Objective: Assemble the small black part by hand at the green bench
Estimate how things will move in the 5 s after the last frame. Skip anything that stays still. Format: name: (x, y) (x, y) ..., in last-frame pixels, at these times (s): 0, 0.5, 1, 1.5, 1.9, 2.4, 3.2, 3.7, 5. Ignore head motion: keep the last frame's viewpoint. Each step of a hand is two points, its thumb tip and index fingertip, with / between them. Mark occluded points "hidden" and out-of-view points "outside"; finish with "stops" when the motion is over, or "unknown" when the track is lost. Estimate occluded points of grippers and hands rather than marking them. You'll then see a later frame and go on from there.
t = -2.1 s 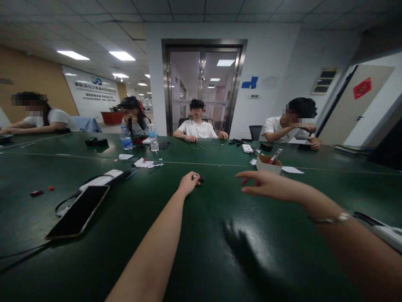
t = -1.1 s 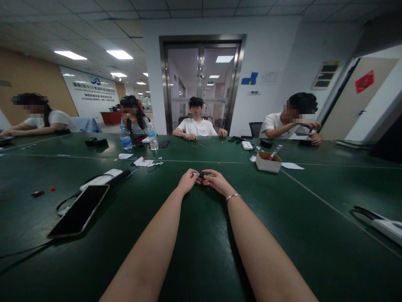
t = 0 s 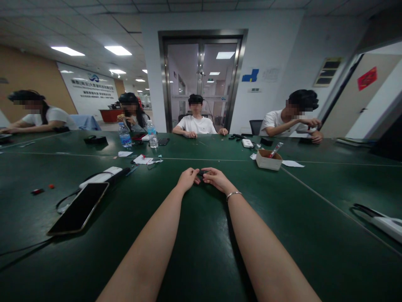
left hand: (205, 170)/(205, 176) (204, 169)/(205, 177) (200, 167)/(201, 182) (199, 168)/(201, 183) (196, 168)/(200, 181) (198, 167)/(200, 181) (202, 169)/(202, 179) stops

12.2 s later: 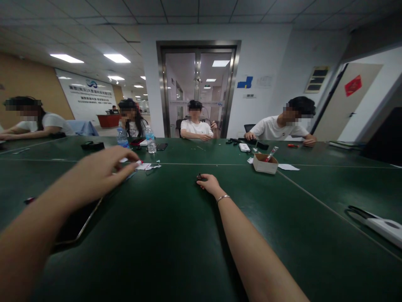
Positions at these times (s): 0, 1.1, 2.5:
left hand: (139, 164)/(140, 163) (201, 180)/(201, 177) (201, 176)/(200, 178)

